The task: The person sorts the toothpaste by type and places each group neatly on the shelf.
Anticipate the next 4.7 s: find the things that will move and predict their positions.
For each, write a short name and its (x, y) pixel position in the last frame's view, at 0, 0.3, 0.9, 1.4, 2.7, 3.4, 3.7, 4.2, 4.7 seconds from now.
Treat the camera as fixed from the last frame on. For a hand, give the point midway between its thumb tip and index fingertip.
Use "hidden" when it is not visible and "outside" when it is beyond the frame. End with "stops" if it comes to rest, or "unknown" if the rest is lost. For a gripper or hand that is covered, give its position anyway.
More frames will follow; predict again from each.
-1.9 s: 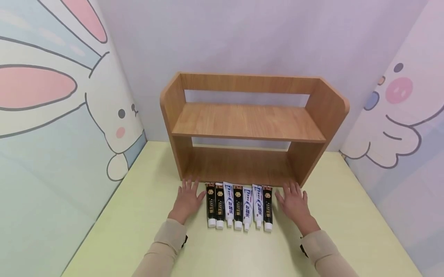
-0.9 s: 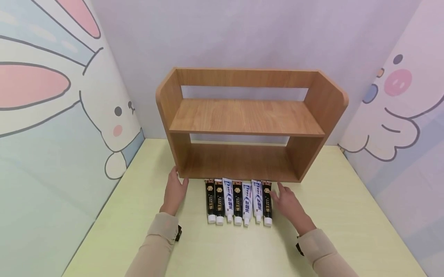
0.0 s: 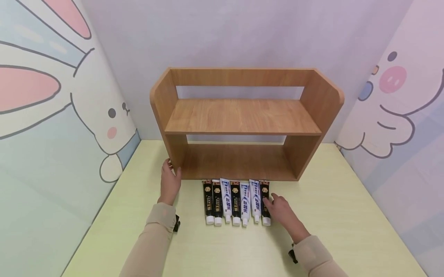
black toothpaste tube: (265, 202) (265, 202) (265, 202) (265, 202) (274, 189) (275, 178) (274, 174) (273, 169) (272, 167)
right hand: (271, 200) (271, 203) (268, 209) (269, 207) (279, 195) (279, 182) (279, 178) (278, 173) (278, 171)

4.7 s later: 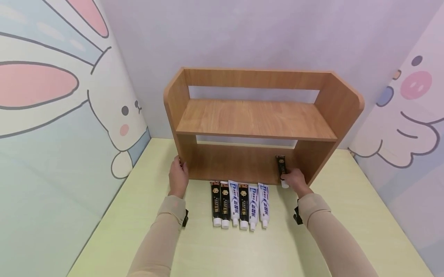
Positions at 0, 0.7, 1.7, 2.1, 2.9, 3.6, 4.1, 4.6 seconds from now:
right hand: (288, 175) (287, 174) (287, 173) (289, 176) (285, 180) (273, 190) (267, 198) (267, 203)

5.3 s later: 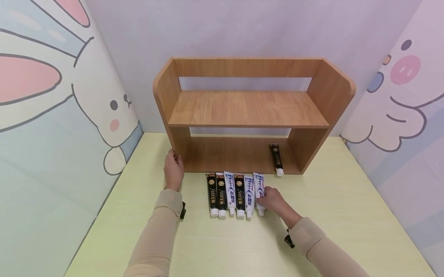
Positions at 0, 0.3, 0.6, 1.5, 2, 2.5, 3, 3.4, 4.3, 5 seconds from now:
white and blue toothpaste tube: (259, 194) (260, 194) (260, 195) (264, 193) (266, 188) (268, 182) (274, 174) (278, 168) (287, 146) (292, 125)
right hand: (261, 200) (261, 200) (261, 200) (268, 197) (269, 192) (271, 186) (276, 178) (280, 172) (290, 149) (293, 126)

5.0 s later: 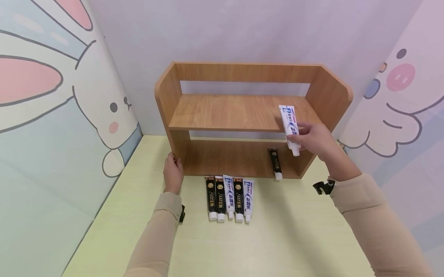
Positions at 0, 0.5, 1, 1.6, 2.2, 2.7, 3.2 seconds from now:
white and blue toothpaste tube: (291, 129) (290, 123) (288, 118) stops
right hand: (292, 130) (292, 124) (291, 119) (289, 117) (288, 118) (289, 116) (290, 115)

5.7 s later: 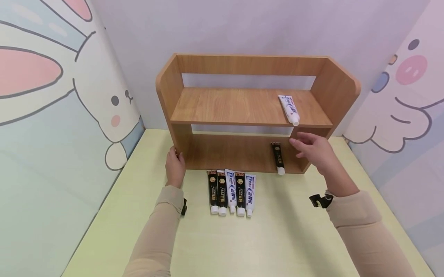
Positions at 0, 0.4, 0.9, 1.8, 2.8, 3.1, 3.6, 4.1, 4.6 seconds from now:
right hand: (295, 136) (287, 145) (278, 156) (262, 180) (255, 196) (254, 198) (250, 203) stops

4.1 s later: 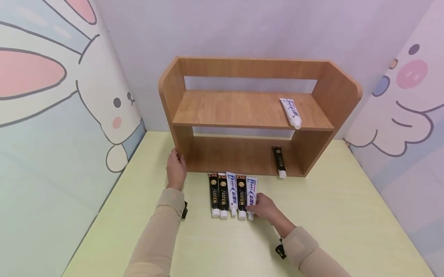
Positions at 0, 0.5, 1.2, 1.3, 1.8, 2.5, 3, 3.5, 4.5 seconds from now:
white and blue toothpaste tube: (252, 198) (252, 197) (252, 197) (252, 197) (254, 199) (256, 198) (256, 196) (259, 191) (260, 182)
right hand: (251, 207) (252, 206) (254, 205) (254, 205) (257, 205) (259, 206) (260, 204) (262, 199) (263, 191)

